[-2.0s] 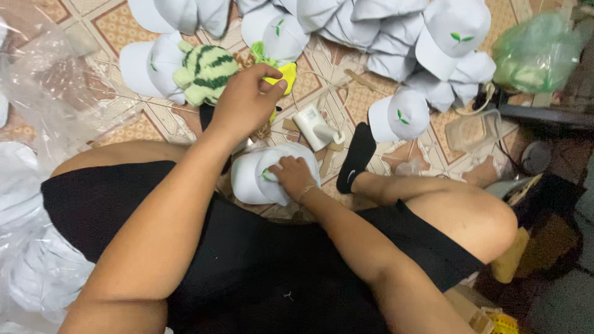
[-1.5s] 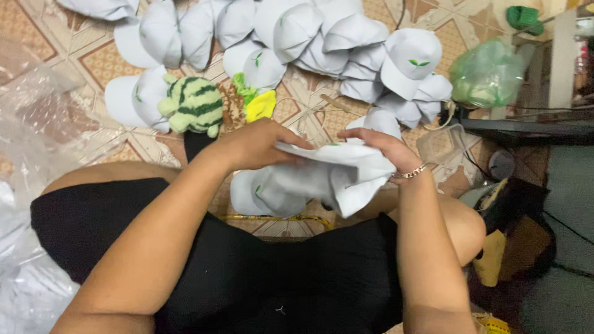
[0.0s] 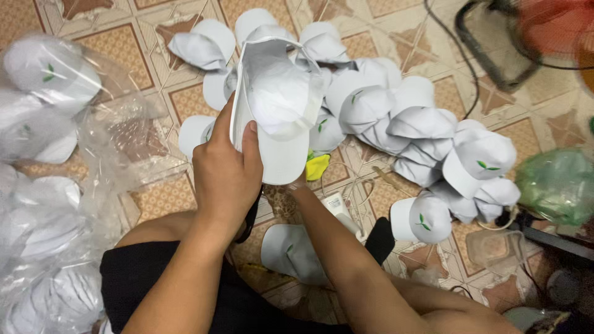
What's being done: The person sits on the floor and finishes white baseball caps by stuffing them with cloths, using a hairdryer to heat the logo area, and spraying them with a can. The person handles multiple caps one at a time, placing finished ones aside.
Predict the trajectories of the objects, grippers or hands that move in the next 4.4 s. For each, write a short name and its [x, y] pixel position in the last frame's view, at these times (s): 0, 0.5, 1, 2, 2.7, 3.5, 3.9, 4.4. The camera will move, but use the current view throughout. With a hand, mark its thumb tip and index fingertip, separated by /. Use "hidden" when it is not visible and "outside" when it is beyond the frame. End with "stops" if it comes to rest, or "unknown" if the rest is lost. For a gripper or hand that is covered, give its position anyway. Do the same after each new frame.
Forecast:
white baseball cap with green sprout logo: [277, 109] [391, 296] outside outside [248, 163] [238, 178] outside outside
watermelon turtle plush toy: hidden outside outside outside [272, 110] [267, 123] outside hidden
brown floral and yellow cloth bundle: [295, 186] [295, 186] [295, 186] [295, 186] [295, 186] [355, 223] hidden outside
left hand: [251, 127]/[235, 94] [346, 301]/[338, 256] outside outside [231, 159]/[223, 141] [233, 182]/[226, 161] outside outside
right hand: [294, 164]/[304, 148] outside/[553, 321] outside outside [312, 196]/[317, 192] [383, 227]/[380, 222] outside outside

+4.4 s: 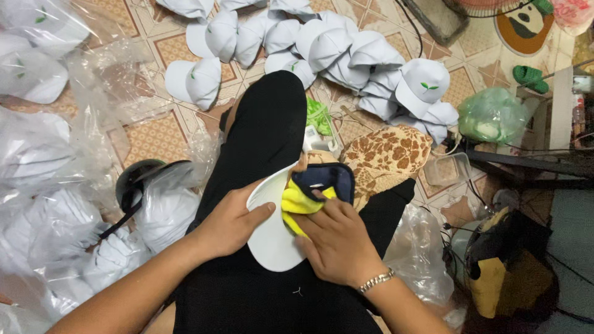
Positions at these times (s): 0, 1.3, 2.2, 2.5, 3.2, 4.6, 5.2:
white baseball cap with green sprout logo: [277, 221] [281, 221] [286, 220] [283, 224] [291, 232] [288, 213] [297, 200]
brown floral and yellow cloth bundle: [353, 176] [342, 192] [342, 184] [340, 180] [326, 196] [343, 204] [318, 192]
left hand: [274, 203]/[284, 179] [278, 201]/[287, 186] [280, 208]/[291, 167] [274, 216]/[286, 176] [293, 184]/[286, 185] [281, 239]/[287, 224] [282, 242]/[274, 245]
right hand: [300, 241]/[291, 211] [311, 247]/[312, 220] [298, 226]/[294, 205] [296, 222]/[294, 208] [296, 226]/[298, 199] [331, 241]/[324, 226] [294, 220]/[290, 217]

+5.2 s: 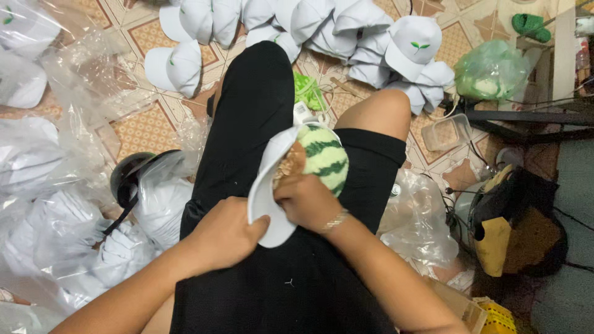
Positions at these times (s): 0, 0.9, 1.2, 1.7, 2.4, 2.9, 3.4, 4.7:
white baseball cap with green sprout logo: [278, 178] [251, 79] outside outside [255, 67] [270, 120] [270, 123] [248, 177]
watermelon turtle plush toy: [324, 158] [290, 144] [220, 33] [228, 33] hidden hidden hidden hidden
brown floral and yellow cloth bundle: [291, 165] [264, 110] outside [205, 13] [271, 95] [302, 129] hidden hidden
green patterned towel: [308, 90] [308, 90] [308, 90] [266, 37] outside [277, 170] [282, 137] [301, 129]
left hand: [266, 220]/[260, 225] [213, 88]/[214, 80] outside [175, 15]/[173, 5] [241, 97]/[240, 83] [260, 141]/[262, 131] [254, 156]/[264, 141] [296, 119]/[288, 121]
right hand: [281, 199]/[276, 197] [349, 129]/[344, 117] [301, 80]/[301, 81] [260, 94]/[265, 87] [351, 95]/[316, 78] [278, 199]/[275, 166] [274, 168]/[280, 153] [281, 160]/[286, 150]

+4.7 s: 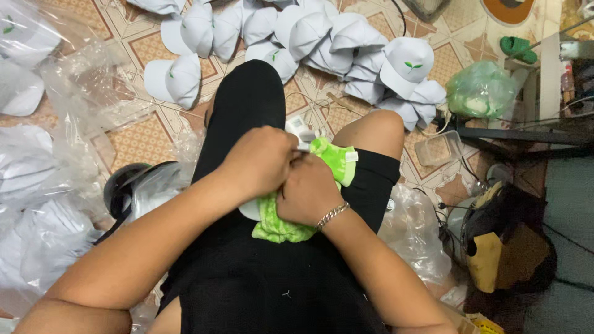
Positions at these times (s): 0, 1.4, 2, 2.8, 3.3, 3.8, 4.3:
white baseball cap with green sprout logo: [252, 209] [283, 161] [299, 170] [297, 150] [281, 156] [291, 163] [296, 163]
watermelon turtle plush toy: hidden hidden hidden hidden hidden [320, 221] [343, 185]
brown floral and yellow cloth bundle: hidden [314, 195] hidden hidden [302, 196] [305, 204] [331, 173]
green patterned towel: [311, 190] [313, 179] [341, 188] [340, 166] [316, 181] [319, 185] [305, 189]
left hand: [300, 155]/[292, 156] [273, 192]/[262, 211] [268, 209]/[258, 214] [276, 194]/[268, 197] [276, 198]/[283, 219] [275, 204]/[270, 206] [286, 203]/[281, 199]
right hand: [284, 190]/[289, 180] [294, 212]/[293, 195] [263, 193]/[267, 195] [271, 173]/[279, 173] [303, 218]/[297, 204] [350, 193]/[371, 174] [296, 211]/[297, 193]

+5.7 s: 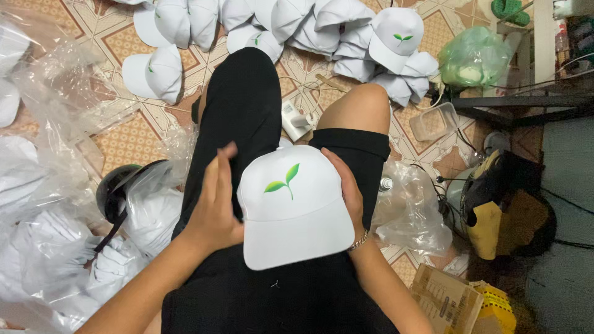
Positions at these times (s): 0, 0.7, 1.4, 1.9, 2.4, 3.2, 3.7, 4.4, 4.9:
white baseball cap with green sprout logo: [294, 206] [298, 215] [307, 128] outside outside outside outside outside outside
white handheld steamer (hairdryer-like): [296, 121] [296, 121] [296, 121] [296, 121] [286, 118] outside outside outside outside
left hand: [269, 220]/[237, 159] [277, 197]/[256, 153] [257, 187]/[285, 142] [243, 11]/outside outside outside outside [283, 23]/outside [284, 31]/[283, 3]
right hand: [314, 187]/[327, 156] [304, 204]/[338, 183] [339, 123]/[379, 122] [292, 98]/[307, 86] [296, 133]/[299, 128] [362, 22]/[364, 11] [358, 16]/[363, 19] [321, 28]/[335, 27] [330, 20]/[341, 28]

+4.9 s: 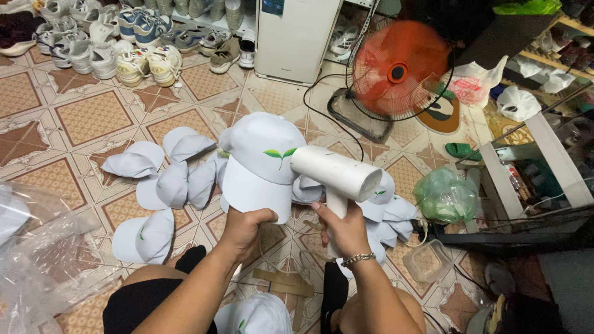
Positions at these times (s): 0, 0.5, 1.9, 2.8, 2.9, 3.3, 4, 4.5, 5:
white baseball cap with green sprout logo: [262, 165] [262, 166] [256, 161] [255, 165] [254, 164] [256, 168] [252, 167] [253, 174] [249, 176]
white handheld steamer (hairdryer-like): [336, 179] [333, 181] [329, 182] [327, 186] [321, 189] [324, 187] [318, 193] [326, 184] [334, 180]
left hand: [274, 217]/[272, 194] [277, 217]/[274, 197] [261, 212]/[262, 185] [253, 211]/[258, 188] [253, 211]/[257, 189] [251, 209]/[255, 190] [245, 209]/[246, 196] [247, 216]/[251, 205] [245, 211]/[250, 200]
right hand: [312, 205]/[322, 206] [311, 210]/[321, 208] [307, 215]/[318, 211] [308, 215]/[319, 213] [307, 219]/[317, 210] [309, 217]/[321, 208] [308, 222]/[320, 204] [309, 215]/[319, 219] [314, 211]/[325, 211]

